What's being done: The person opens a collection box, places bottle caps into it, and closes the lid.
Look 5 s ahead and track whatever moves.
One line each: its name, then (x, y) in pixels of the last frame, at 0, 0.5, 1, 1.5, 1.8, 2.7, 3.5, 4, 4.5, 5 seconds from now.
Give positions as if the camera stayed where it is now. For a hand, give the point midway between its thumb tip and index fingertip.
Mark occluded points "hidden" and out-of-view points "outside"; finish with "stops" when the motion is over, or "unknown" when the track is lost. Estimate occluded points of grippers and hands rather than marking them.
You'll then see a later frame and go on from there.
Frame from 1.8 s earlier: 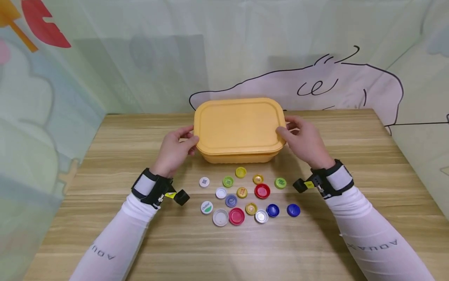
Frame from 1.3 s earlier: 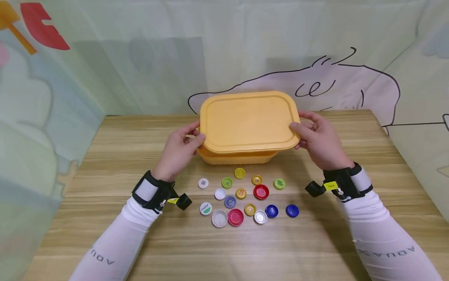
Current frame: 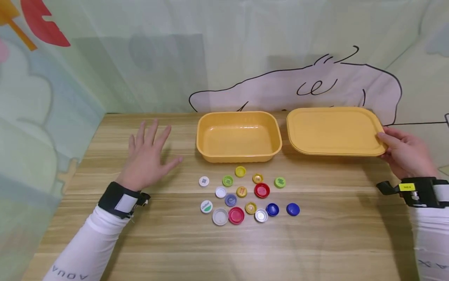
yellow plastic lid: (336, 131) (331, 140) (329, 141) (329, 144) stops
red bottle cap: (262, 190) (262, 190) (262, 190) (262, 190) (262, 190) (262, 190) (262, 190) (262, 190) (260, 191) (259, 179)
right hand: (382, 130) (374, 137) (373, 142) (371, 144) (372, 143) (303, 157) (281, 182) (273, 191) (267, 193) (264, 181)

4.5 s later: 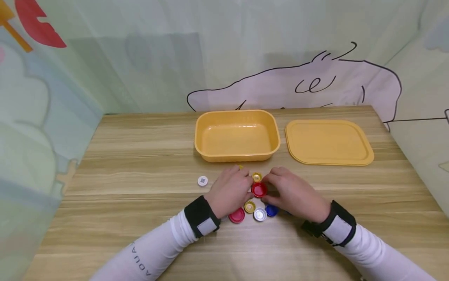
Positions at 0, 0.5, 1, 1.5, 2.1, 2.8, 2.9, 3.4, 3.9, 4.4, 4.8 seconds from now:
red bottle cap: (259, 190) (257, 178) (238, 146) (229, 125) (227, 128) (229, 131) stops
left hand: (257, 191) (254, 179) (240, 148) (230, 126) (230, 127) (232, 135) (232, 140) (236, 167) (241, 172) stops
right hand: (266, 192) (262, 180) (246, 150) (237, 128) (237, 130) (234, 137) (234, 140) (244, 167) (245, 169) (246, 173) (242, 171)

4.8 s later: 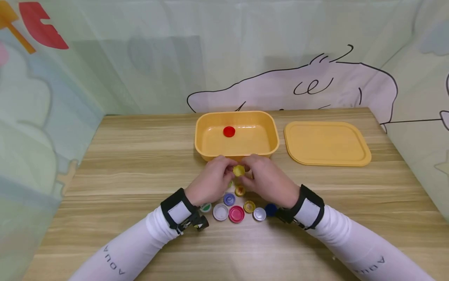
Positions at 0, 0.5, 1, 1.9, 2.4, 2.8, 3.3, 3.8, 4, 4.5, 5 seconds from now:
yellow bottle cap: (239, 170) (232, 151) (222, 133) (222, 139) stops
gold bottle cap: (255, 178) (255, 178) (255, 178) (255, 178) (255, 178) (255, 178) (255, 178) (255, 178) (257, 177) (256, 174) (255, 156)
left hand: (241, 170) (234, 152) (227, 133) (224, 132) (232, 139) (244, 156) (255, 175) (256, 180) (256, 179) (257, 175) (259, 157)
right hand: (242, 171) (237, 154) (228, 136) (229, 136) (234, 141) (247, 156) (259, 173) (261, 179) (260, 179) (258, 176) (259, 159)

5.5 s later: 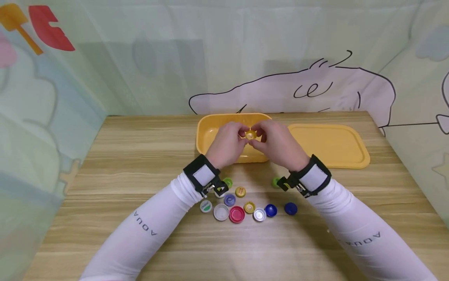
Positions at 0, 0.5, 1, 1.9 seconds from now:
left hand: (253, 136) (249, 129) (249, 133) (255, 157)
right hand: (255, 138) (252, 131) (251, 132) (256, 149)

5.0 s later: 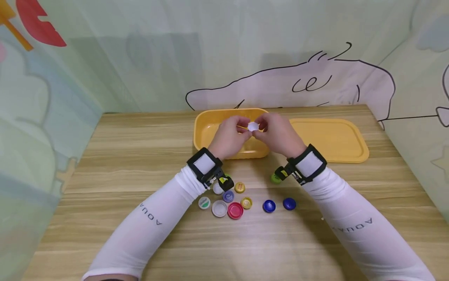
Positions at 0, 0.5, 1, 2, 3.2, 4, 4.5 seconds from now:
silvery white bottle cap: (253, 126) (253, 126) (250, 137) stops
white bottle cap with QR code: hidden hidden hidden hidden (201, 178) (202, 159) (210, 133)
left hand: (255, 127) (256, 127) (252, 126) (222, 160) (205, 180) (206, 161) (213, 134)
right hand: (259, 130) (258, 131) (257, 130) (223, 163) (206, 180) (207, 162) (214, 137)

